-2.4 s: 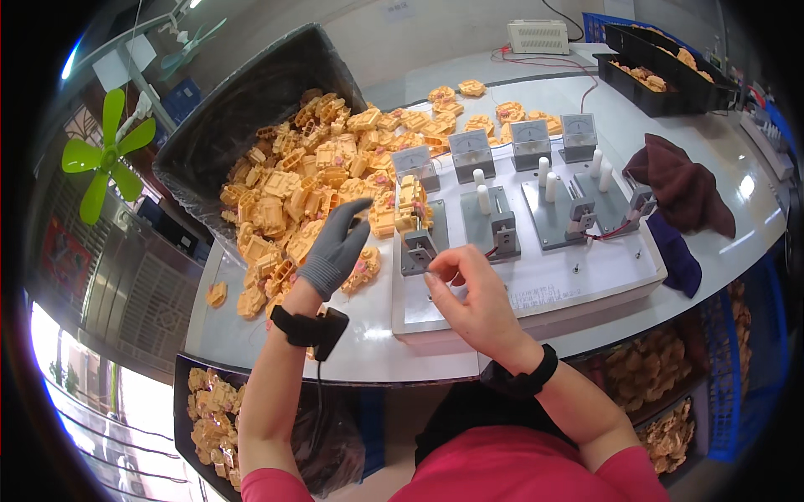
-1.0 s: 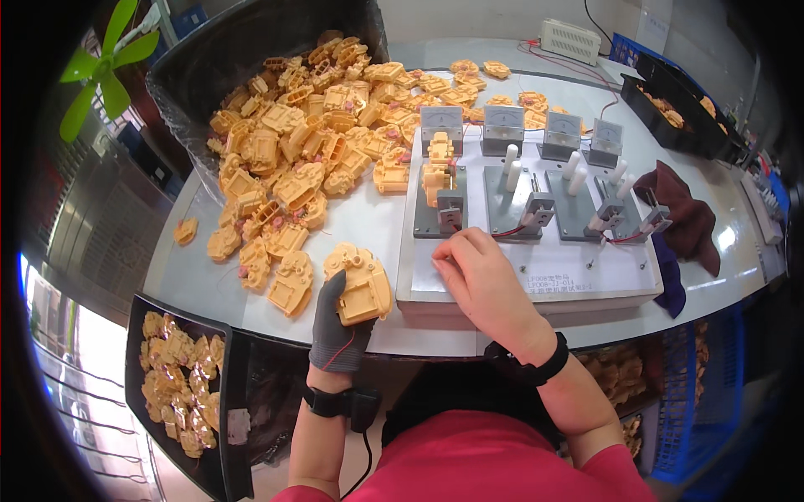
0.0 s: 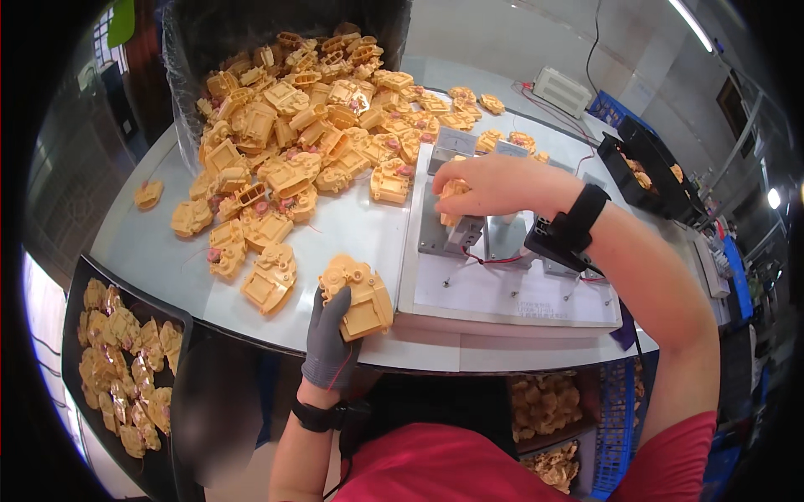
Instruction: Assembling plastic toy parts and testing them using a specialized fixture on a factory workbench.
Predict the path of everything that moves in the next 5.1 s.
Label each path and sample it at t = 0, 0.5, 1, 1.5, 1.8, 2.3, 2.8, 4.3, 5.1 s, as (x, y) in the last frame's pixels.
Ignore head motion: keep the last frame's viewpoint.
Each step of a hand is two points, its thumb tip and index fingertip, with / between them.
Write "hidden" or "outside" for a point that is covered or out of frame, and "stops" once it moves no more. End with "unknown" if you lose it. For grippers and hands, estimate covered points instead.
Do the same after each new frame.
yellow plastic toy gearbox: (357, 296) (358, 306) (458, 314) (501, 316) (486, 292) (452, 247) (508, 134) (518, 205) (518, 205)
yellow plastic toy gearbox: (270, 276) (270, 276) (270, 276) (270, 276) (270, 276) (270, 276) (270, 276) (296, 281) (495, 320)
left hand: (340, 290)/(345, 267) (343, 304)/(346, 275) (456, 328)/(436, 275) (472, 328)/(474, 271) (469, 288)/(463, 252) (392, 205)/(436, 216) (533, 135)/(502, 109) (297, 306)/(284, 258) (498, 363)/(466, 285)
right hand: (442, 207)/(446, 192) (496, 236)/(492, 202) (477, 349)/(475, 305) (508, 343)/(535, 307) (560, 284)/(572, 253) (528, 264)/(533, 238) (520, 279)/(526, 259) (505, 287)/(515, 284) (512, 326)/(514, 285)

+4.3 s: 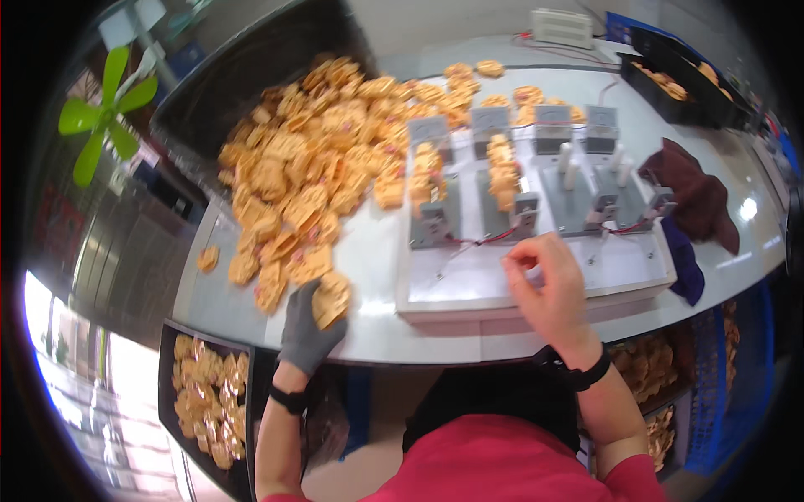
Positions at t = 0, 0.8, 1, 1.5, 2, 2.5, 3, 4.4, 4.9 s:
yellow plastic toy gearbox: (330, 299) (475, 310) (483, 305) (481, 288) (533, 278) (526, 192) (520, 95) (579, 171) (579, 171)
left hand: (339, 319)/(318, 282) (495, 354)/(461, 273) (499, 341)/(475, 270) (515, 328)/(468, 250) (485, 241)/(517, 239) (464, 176)/(495, 186) (515, 109)/(505, 94) (519, 286)/(559, 219) (429, 305)/(422, 274)
right hand: (508, 266)/(517, 261) (503, 312)/(500, 265) (509, 313)/(504, 268) (516, 340)/(518, 284) (580, 306)/(569, 257) (608, 212)/(610, 193) (606, 225)/(600, 213) (626, 222)/(624, 217) (598, 264)/(601, 258)

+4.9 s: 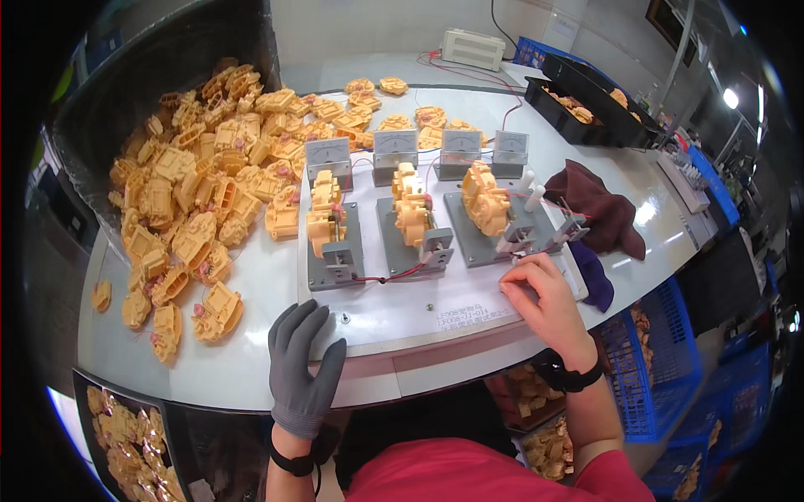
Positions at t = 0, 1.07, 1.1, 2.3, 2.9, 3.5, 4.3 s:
left hand: (336, 348)/(325, 316) (334, 327)/(330, 318) (330, 329)/(325, 319) (341, 324)/(335, 316) (342, 327)/(337, 318) (343, 326)/(338, 316) (331, 312)/(322, 305)
right hand: (508, 289)/(510, 282) (509, 297)/(510, 288) (505, 296)/(506, 287) (515, 294)/(518, 279) (457, 313)/(454, 298) (514, 297)/(515, 286) (411, 308)/(423, 305)

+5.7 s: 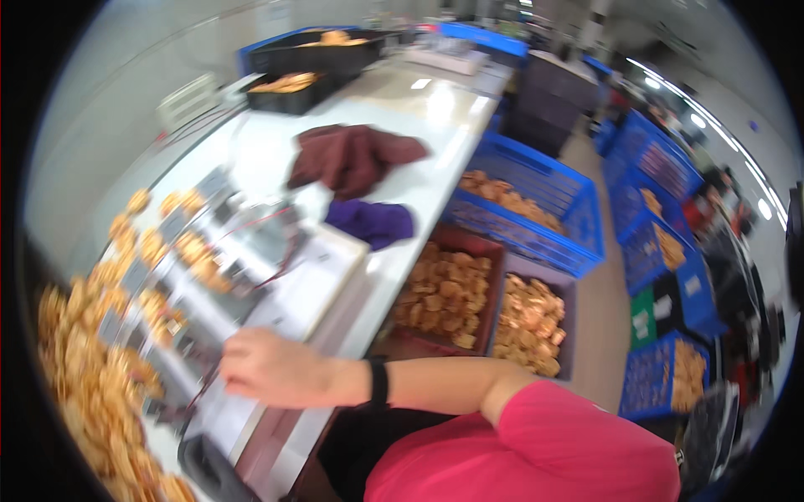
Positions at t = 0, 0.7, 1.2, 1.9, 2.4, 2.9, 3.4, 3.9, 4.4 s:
left hand: (206, 445)/(199, 441) (226, 438)/(216, 434) (228, 439)/(219, 436) (229, 442)/(219, 439) (210, 448)/(202, 443) (207, 438)/(202, 436) stops
right hand: (233, 391)/(238, 382) (255, 345)/(261, 354) (255, 346)/(264, 355) (254, 353)/(263, 359) (236, 370)/(240, 369) (233, 369)/(235, 362) (238, 364)/(234, 356) (243, 366)/(237, 356) (236, 359)/(229, 347)

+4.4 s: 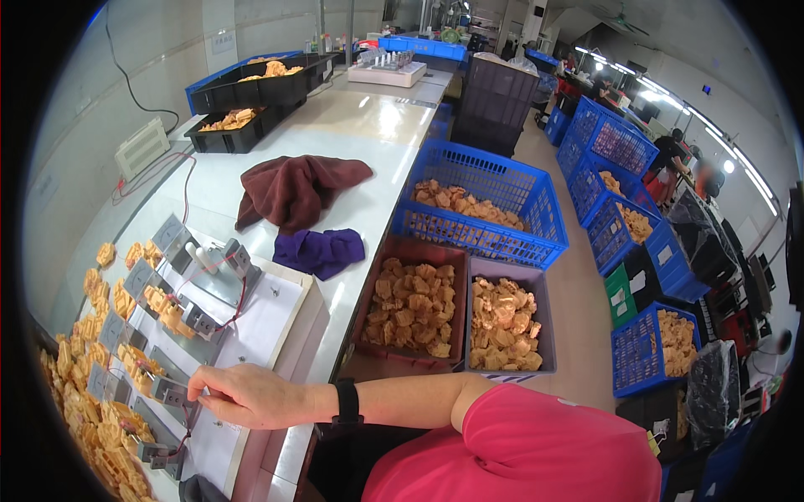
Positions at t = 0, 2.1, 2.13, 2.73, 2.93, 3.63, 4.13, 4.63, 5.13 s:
right hand: (210, 403)/(202, 393) (198, 403)/(224, 406) (198, 403)/(224, 406) (210, 411)/(211, 406) (213, 414)/(205, 407) (214, 429)/(220, 423) (216, 436)/(204, 420) (358, 446)/(333, 436) (320, 451)/(283, 431)

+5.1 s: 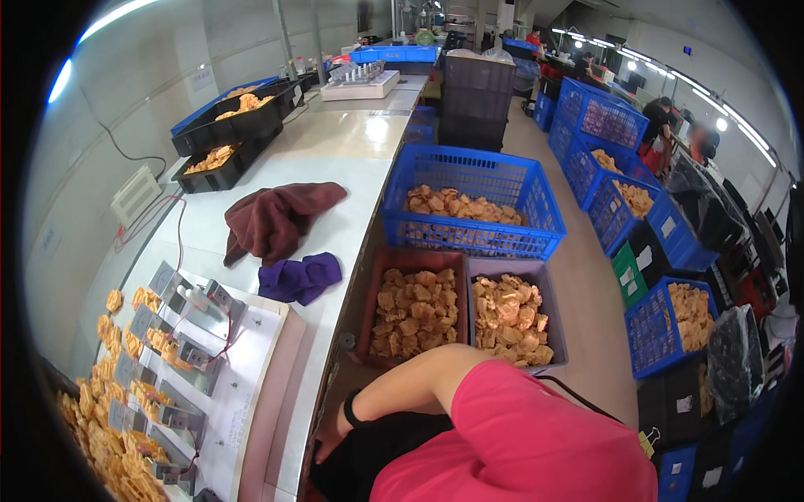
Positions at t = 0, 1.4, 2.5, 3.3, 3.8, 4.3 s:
right hand: (328, 464)/(292, 448) (377, 452)/(340, 434) stops

